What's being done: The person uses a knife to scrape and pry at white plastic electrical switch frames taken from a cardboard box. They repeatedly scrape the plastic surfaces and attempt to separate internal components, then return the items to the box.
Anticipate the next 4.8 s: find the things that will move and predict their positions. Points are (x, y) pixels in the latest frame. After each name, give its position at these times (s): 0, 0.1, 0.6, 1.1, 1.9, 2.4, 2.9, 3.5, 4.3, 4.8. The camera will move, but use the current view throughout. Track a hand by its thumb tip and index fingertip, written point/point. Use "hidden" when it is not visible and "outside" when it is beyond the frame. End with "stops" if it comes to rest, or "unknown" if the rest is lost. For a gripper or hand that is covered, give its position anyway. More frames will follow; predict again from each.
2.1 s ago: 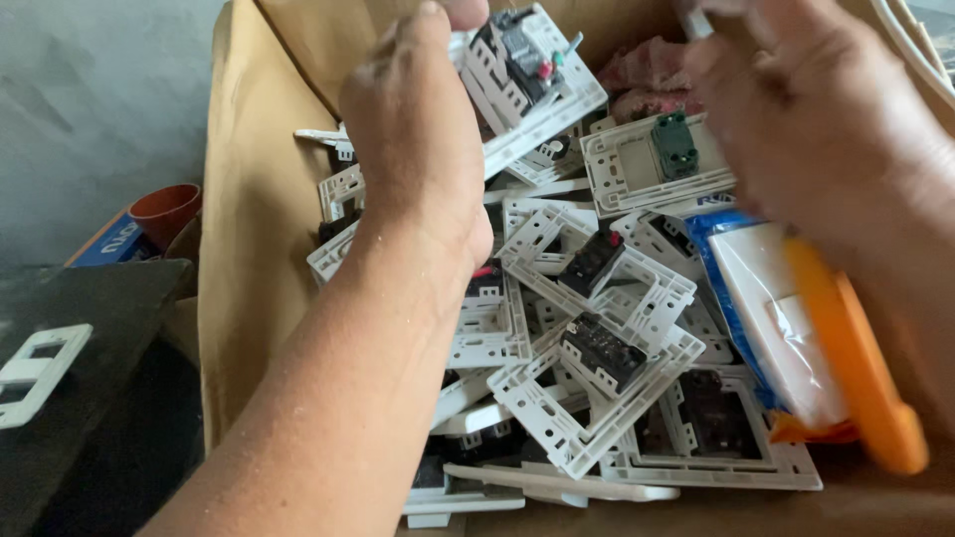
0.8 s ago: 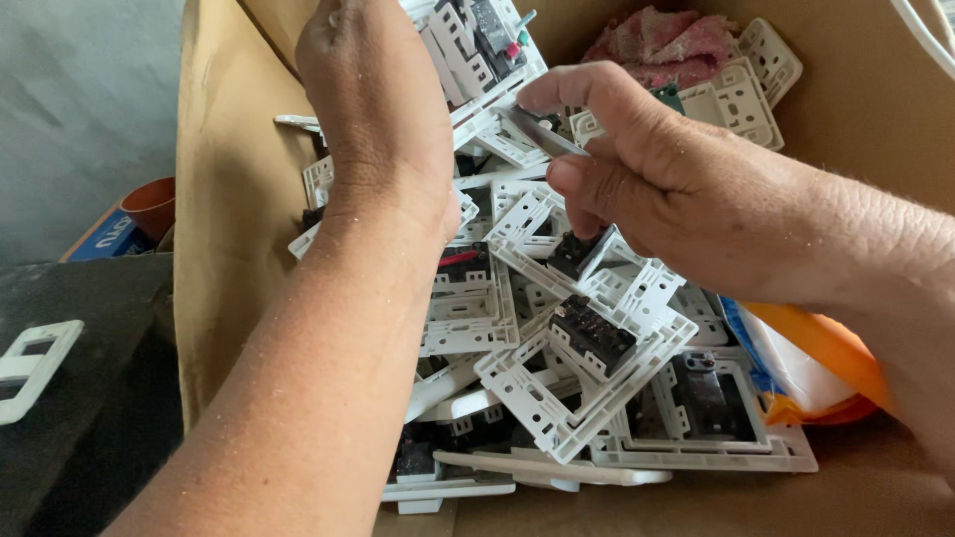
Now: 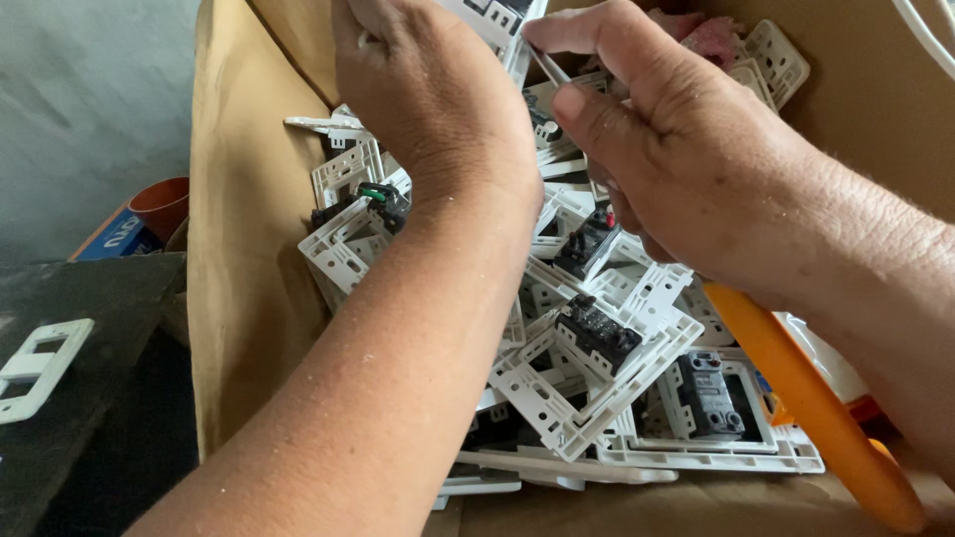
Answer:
white plastic switch frame: (495, 24) (494, 20) (470, 83) (453, 76) (432, 46) (431, 45) (427, 28) (460, 36) (505, 52) (491, 64)
orange-handled knife: (724, 295) (724, 293) (797, 210) (819, 216) (759, 303) (525, 147) (749, 263) (756, 264) (760, 251) (784, 262)
left hand: outside outside (365, 47)/(438, 39) outside/(436, 20) outside (298, 1)/outside outside outside outside (343, 14)/outside
right hand: (563, 96)/(530, 48) (571, 104)/(547, 66) outside/(672, 61) (571, 48)/(559, 97) (552, 129)/(556, 142) (532, 166)/(514, 125) (586, 104)/outside (588, 89)/(595, 11) (628, 55)/(644, 97) (629, 101)/(616, 26)

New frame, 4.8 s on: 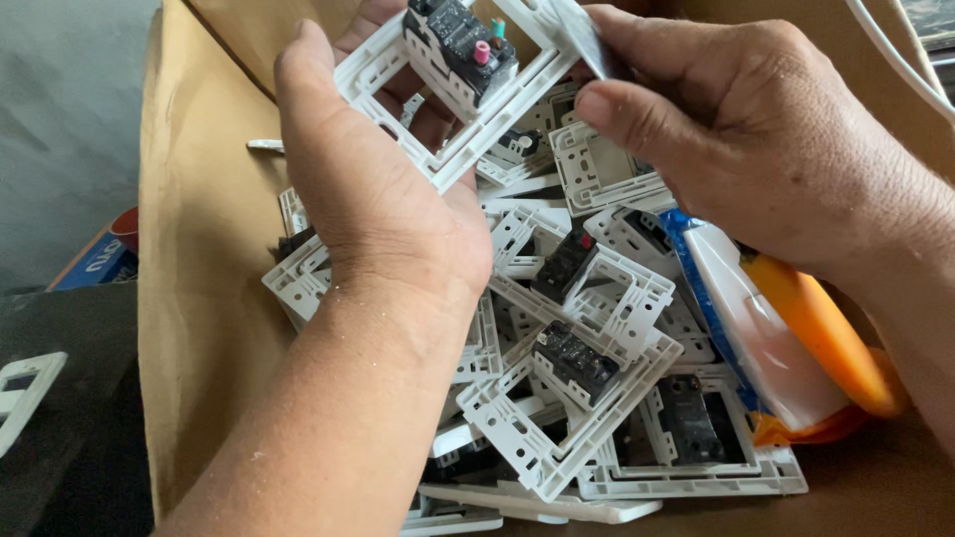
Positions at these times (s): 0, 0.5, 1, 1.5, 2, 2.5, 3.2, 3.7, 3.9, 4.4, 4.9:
white plastic switch frame: (455, 78) (421, 57) (424, 61) (556, 103) (547, 82) (451, 84) (471, 118) (505, 118) (515, 114) (516, 111) (521, 118)
orange-handled knife: (761, 268) (748, 240) (756, 221) (769, 249) (743, 246) (731, 239) (709, 213) (716, 233) (720, 213) (727, 220) (739, 234)
left hand: (299, 34)/outside outside outside (593, 177)/(555, 79) (425, 28)/(572, 39) (262, 9)/(429, 20) outside/(498, 51) outside/(534, 62) outside/(538, 56) outside/(538, 55) (407, 19)/(553, 66)
right hand: (596, 110)/(581, 34) (620, 72)/(590, 87) (649, 75)/(643, 78) (654, 11)/(640, 99) (659, 32)/(619, 44) (648, 97)/(642, 87) (625, 56)/(610, 108) (592, 76)/(601, 145) (609, 34)/(606, 100) (615, 42)/(622, 115) (614, 76)/(642, 147)

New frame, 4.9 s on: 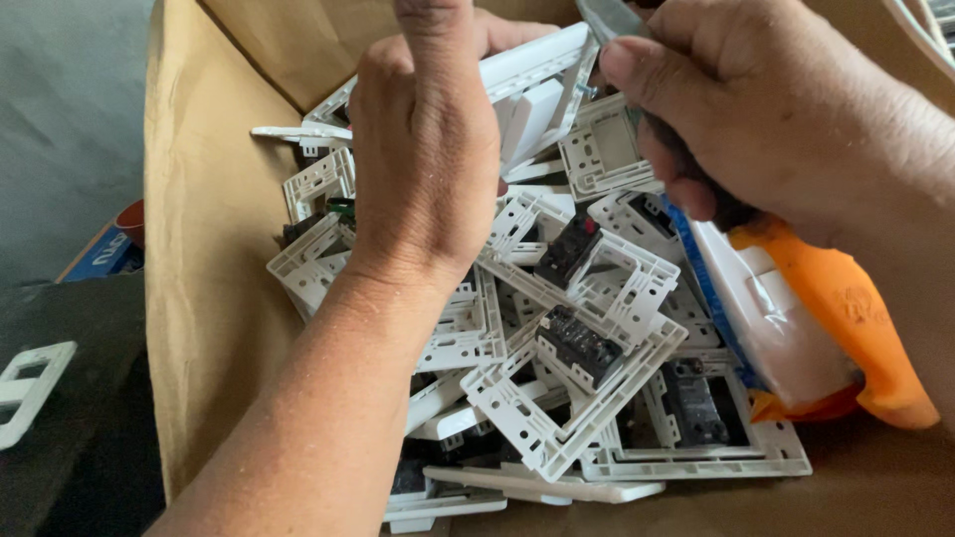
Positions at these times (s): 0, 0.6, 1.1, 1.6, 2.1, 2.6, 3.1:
white plastic switch frame: (530, 101) (524, 109) (538, 105) (519, 122) (543, 98) (480, 57) (429, 80)
orange-handled knife: (749, 224) (717, 250) (750, 223) (728, 245) (780, 208) (733, 213) (709, 288)
left hand: outside/(562, 50) outside/(559, 58) outside/(563, 60) outside/(545, 67) outside/(528, 51) (409, 25)/(476, 46) (249, 4)/(410, 30)
right hand: (623, 61)/(651, 136) (588, 68)/(613, 136) (589, 56)/(623, 137) (596, 85)/(618, 103) (657, 74)/(678, 119) outside/(642, 76) (550, 128)/(575, 165)

